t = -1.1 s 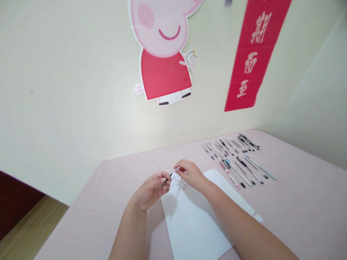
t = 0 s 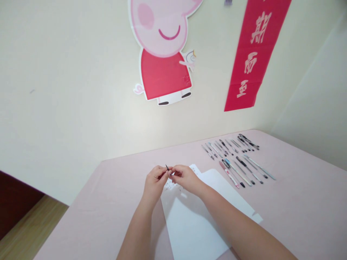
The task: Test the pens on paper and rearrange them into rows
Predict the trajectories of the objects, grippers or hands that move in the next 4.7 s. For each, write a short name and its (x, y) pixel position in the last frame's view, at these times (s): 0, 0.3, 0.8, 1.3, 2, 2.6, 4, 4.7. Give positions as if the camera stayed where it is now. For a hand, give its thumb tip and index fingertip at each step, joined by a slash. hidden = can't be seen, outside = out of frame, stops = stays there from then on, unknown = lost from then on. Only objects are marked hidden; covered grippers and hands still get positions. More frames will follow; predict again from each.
clear pen with black refill: (171, 173) (171, 174) (171, 174) (171, 174) (171, 175) (169, 184) (170, 182) (170, 179)
left hand: (171, 172)/(172, 175) (170, 172)/(170, 168) (147, 180)/(150, 178) (151, 180)/(155, 182) (155, 173)/(151, 171) (155, 170)/(152, 168) (160, 172)/(159, 169) (156, 180)/(156, 178)
right hand: (170, 177)/(169, 177) (168, 176)/(168, 176) (169, 177)/(169, 175) (170, 177)/(169, 175) (169, 177)/(169, 176) (167, 186)/(166, 184) (169, 183)/(167, 183) (169, 181)/(168, 181)

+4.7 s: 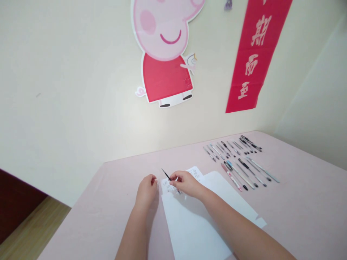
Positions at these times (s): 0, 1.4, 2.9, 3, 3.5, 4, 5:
clear pen grip section: (156, 181) (153, 170) (157, 171) (158, 171) (161, 171) stops
left hand: (157, 182)/(158, 180) (152, 169)/(151, 166) (159, 170)/(157, 170) (161, 170)/(159, 171) (164, 171)/(163, 170) (165, 171)/(163, 170) (166, 173)/(166, 169)
right hand: (171, 183)/(169, 183) (170, 185)/(169, 184) (174, 177)/(170, 176) (174, 178)/(170, 176) (174, 179)/(174, 177) stops

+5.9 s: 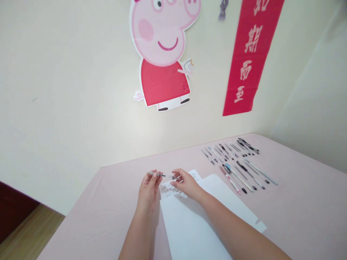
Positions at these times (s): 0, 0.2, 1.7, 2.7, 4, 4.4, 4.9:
right hand: (171, 183)/(171, 174) (173, 181)/(174, 176) (174, 178)/(176, 176) (176, 173)/(177, 179) (175, 177)/(176, 176) (175, 176)/(176, 179) (175, 175)/(178, 183)

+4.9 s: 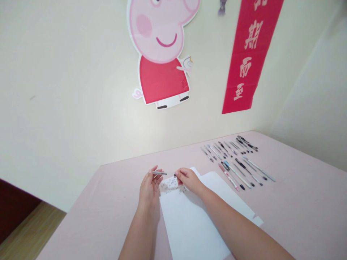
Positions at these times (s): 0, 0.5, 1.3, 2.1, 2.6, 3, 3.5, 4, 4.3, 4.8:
clear pen with black refill: (168, 174) (168, 173) (167, 175) (168, 175) (179, 169) (192, 163) (202, 174) (205, 176) stops
clear pen grip section: (156, 173) (156, 173) (156, 173) (157, 174) (169, 171) (181, 163) (196, 175) (199, 181) stops
left hand: (152, 170)/(156, 167) (152, 171)/(156, 168) (153, 170)/(156, 169) (154, 171)/(157, 169) (163, 170)/(168, 167) (173, 176)/(174, 172) (177, 189)/(183, 186) (176, 191)/(185, 189) stops
right hand: (175, 172)/(177, 180) (174, 175)/(174, 174) (173, 180)/(172, 173) (174, 178)/(172, 178) (179, 165)/(175, 165) (188, 161)/(183, 161) (196, 172)/(197, 175) (196, 184)/(196, 185) stops

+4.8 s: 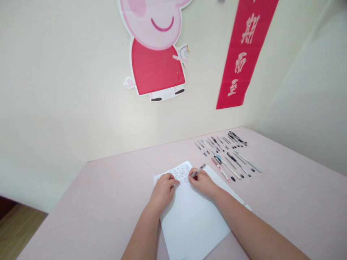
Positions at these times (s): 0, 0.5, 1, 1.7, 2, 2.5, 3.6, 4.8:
left hand: (171, 187)/(181, 184) (171, 187)/(181, 184) (169, 185)/(178, 181) (179, 192)/(191, 188) (182, 193)/(193, 188) (181, 193)/(193, 187) (181, 193)/(193, 186) (198, 192)/(197, 175)

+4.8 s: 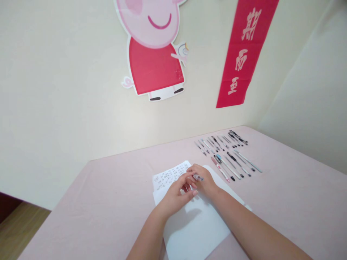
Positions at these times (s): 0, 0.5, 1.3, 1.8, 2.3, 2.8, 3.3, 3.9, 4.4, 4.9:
clear pen with black refill: (196, 177) (193, 181) (193, 183) (191, 180) (208, 166) (220, 169) (218, 171) (216, 170) hidden hidden
blank white paper sheet: (201, 207) (201, 207) (201, 207) (201, 207) (200, 211) (199, 212) (198, 212) (195, 211) (191, 211) (190, 211)
left hand: (196, 192)/(195, 175) (199, 198)/(198, 186) (195, 196)/(197, 183) (194, 199)/(194, 184) (186, 192)/(174, 170) (184, 194)/(173, 172) (181, 192)/(170, 172) (180, 191)/(169, 171) (177, 189)/(168, 171) (173, 187)/(169, 169)
right hand: (191, 178)/(187, 175) (191, 177)/(186, 172) (192, 176)/(185, 169) (188, 172)/(188, 173) (204, 160)/(203, 159) (215, 162)/(219, 166) (214, 165)/(215, 165) (215, 162)/(216, 164) (199, 175)/(196, 171) (195, 171)/(192, 168)

